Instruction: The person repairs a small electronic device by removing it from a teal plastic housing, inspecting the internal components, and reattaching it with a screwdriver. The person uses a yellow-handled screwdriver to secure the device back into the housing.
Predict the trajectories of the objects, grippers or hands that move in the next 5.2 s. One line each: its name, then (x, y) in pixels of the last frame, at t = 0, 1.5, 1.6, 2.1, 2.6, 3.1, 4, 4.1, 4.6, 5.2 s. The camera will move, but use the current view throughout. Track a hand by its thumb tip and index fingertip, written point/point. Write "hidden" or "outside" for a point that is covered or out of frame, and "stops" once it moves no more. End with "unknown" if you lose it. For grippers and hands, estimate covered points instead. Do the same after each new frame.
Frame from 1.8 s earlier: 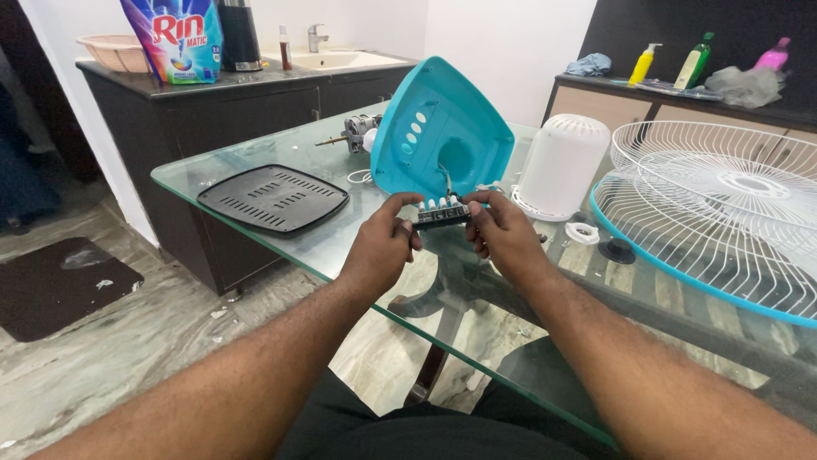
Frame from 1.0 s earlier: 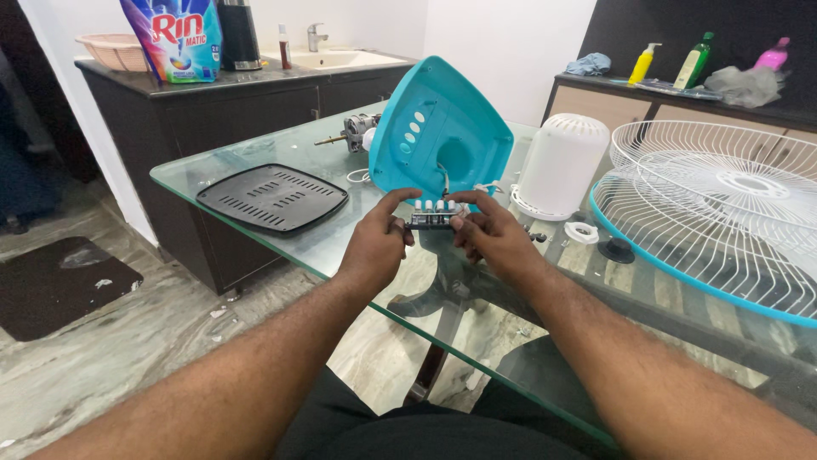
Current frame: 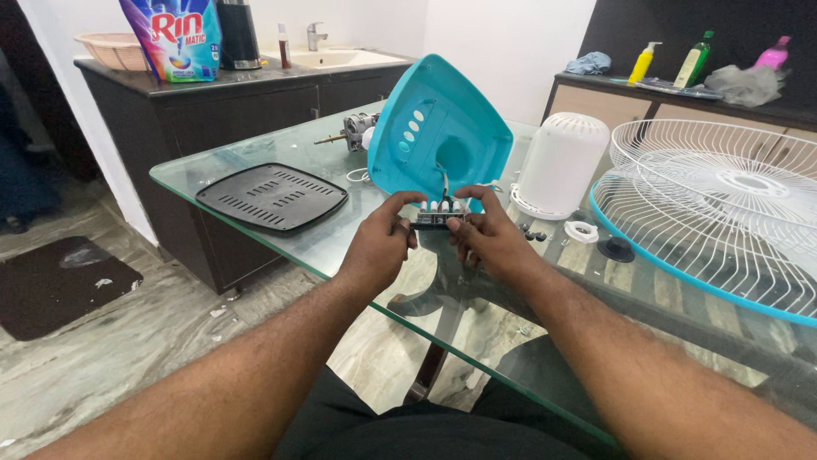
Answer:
left hand: (405, 221)/(425, 202) (431, 226)/(430, 209) (432, 227)/(432, 206) (430, 227)/(427, 202) (429, 226)/(431, 204) (430, 229)/(430, 206) (426, 224)/(430, 208) stops
right hand: (451, 221)/(456, 197) (465, 212)/(455, 206) (465, 211)/(454, 202) (442, 239)/(443, 205) (448, 232)/(446, 209) (448, 235)/(445, 218) (459, 221)/(453, 208) (458, 218)/(458, 212) (457, 223)/(471, 227) (460, 216)/(451, 212)

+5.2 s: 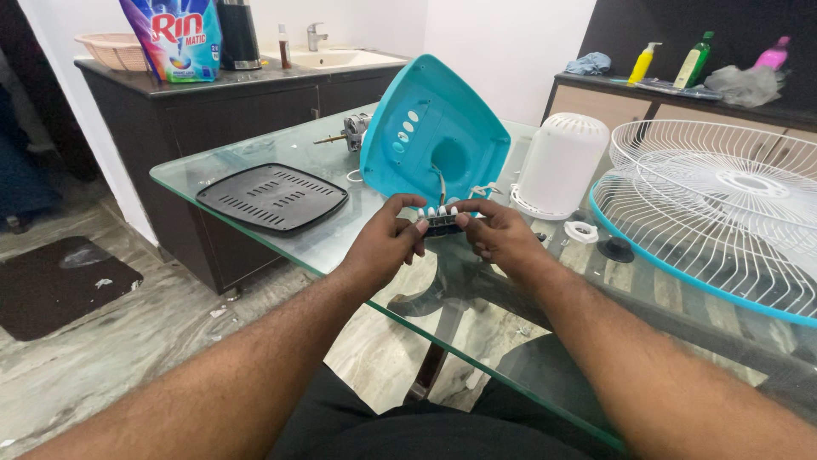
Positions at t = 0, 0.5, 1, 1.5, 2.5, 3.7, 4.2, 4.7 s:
left hand: (426, 224)/(425, 207) (424, 222)/(426, 215) (425, 223)/(425, 201) (435, 229)/(435, 211) (437, 240)/(429, 215) (435, 235)/(436, 215) (432, 234)/(440, 217) (437, 241)/(437, 220)
right hand: (460, 216)/(451, 213) (457, 217)/(455, 208) (458, 218)/(451, 212) (457, 223)/(449, 208) (447, 239)/(446, 225) (454, 235)/(462, 228) (450, 237)/(449, 209) (450, 236)/(445, 219)

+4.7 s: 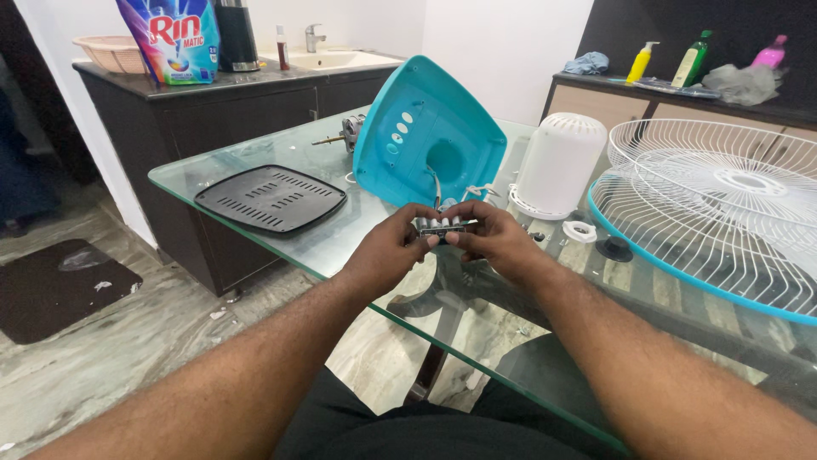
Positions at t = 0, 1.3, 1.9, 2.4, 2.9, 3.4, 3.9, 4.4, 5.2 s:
left hand: (436, 242)/(436, 220) (427, 217)/(426, 210) (427, 225)/(428, 209) (432, 227)/(434, 210) (434, 230)/(434, 212) (428, 229)/(425, 220) (445, 238)/(435, 212) (439, 233)/(435, 218) (437, 234)/(435, 222)
right hand: (449, 237)/(444, 219) (456, 216)/(448, 209) (450, 226)/(444, 212) (442, 240)/(440, 210) stops

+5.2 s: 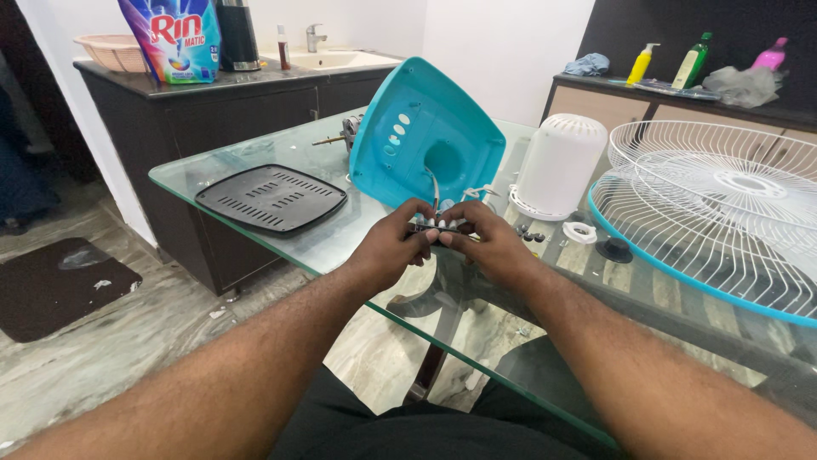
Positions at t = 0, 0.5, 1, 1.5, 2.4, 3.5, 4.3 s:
black push-button switch with white buttons: (437, 229) (434, 224) (433, 225) (433, 225) (433, 214) (435, 196) (433, 155)
left hand: (437, 233)/(434, 222) (434, 230)/(429, 218) (431, 229)/(426, 219) (434, 232)/(435, 213) (411, 206)/(423, 213) (412, 206)/(428, 223) (406, 194)/(410, 210)
right hand: (444, 239)/(443, 222) (445, 233)/(449, 218) (446, 236)/(451, 221) (447, 238)/(453, 224) (445, 228)/(446, 208) (430, 203)/(439, 208) (433, 156)/(435, 170)

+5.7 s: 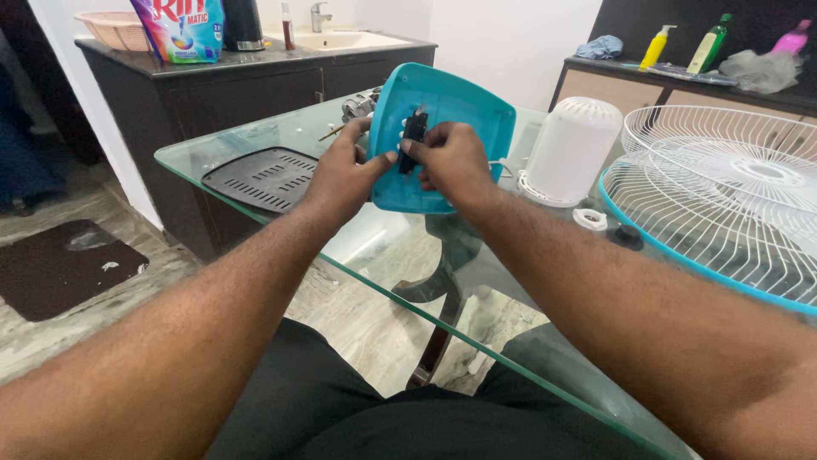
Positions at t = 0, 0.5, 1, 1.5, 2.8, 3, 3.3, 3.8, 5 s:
black push-button switch with white buttons: (412, 141) (408, 148) (407, 148) (405, 148) (402, 153) stops
teal plastic fan base housing: (440, 135) (438, 146) (438, 146) (438, 146) (434, 149) stops
left hand: (391, 158)/(369, 126) (405, 149)/(384, 154) (406, 140)/(384, 148) (404, 138)/(385, 149) (407, 150)/(390, 155) (406, 152)/(384, 150) (406, 155)/(372, 141) (405, 156)/(372, 142) (400, 164)/(372, 160)
right hand: (400, 143)/(418, 151) (404, 155)/(417, 160) (403, 157)/(417, 163) (400, 154)/(414, 163) (498, 193)/(504, 189) (523, 217)/(520, 211) (526, 223)/(522, 219) (521, 224)/(518, 220) (463, 222)/(465, 220)

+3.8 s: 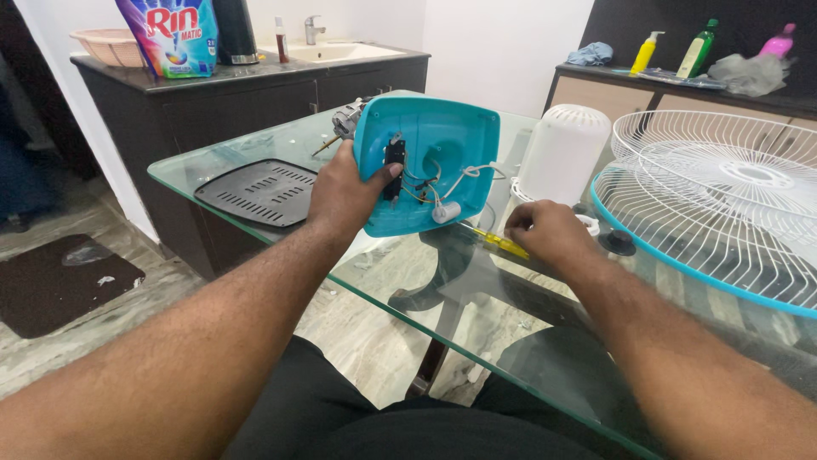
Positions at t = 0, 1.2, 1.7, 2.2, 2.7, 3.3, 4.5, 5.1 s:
small screw: hidden (454, 230) (443, 202) (400, 136) (398, 137) hidden hidden hidden
left hand: (399, 169)/(366, 156) (394, 178)/(366, 174) stops
right hand: (515, 233)/(511, 230) (457, 233)/(459, 231) (443, 207)/(443, 200) (403, 138)/(402, 136) (399, 138)/(401, 134) (399, 138)/(410, 140) (399, 133)/(407, 149) (398, 136)/(408, 138)

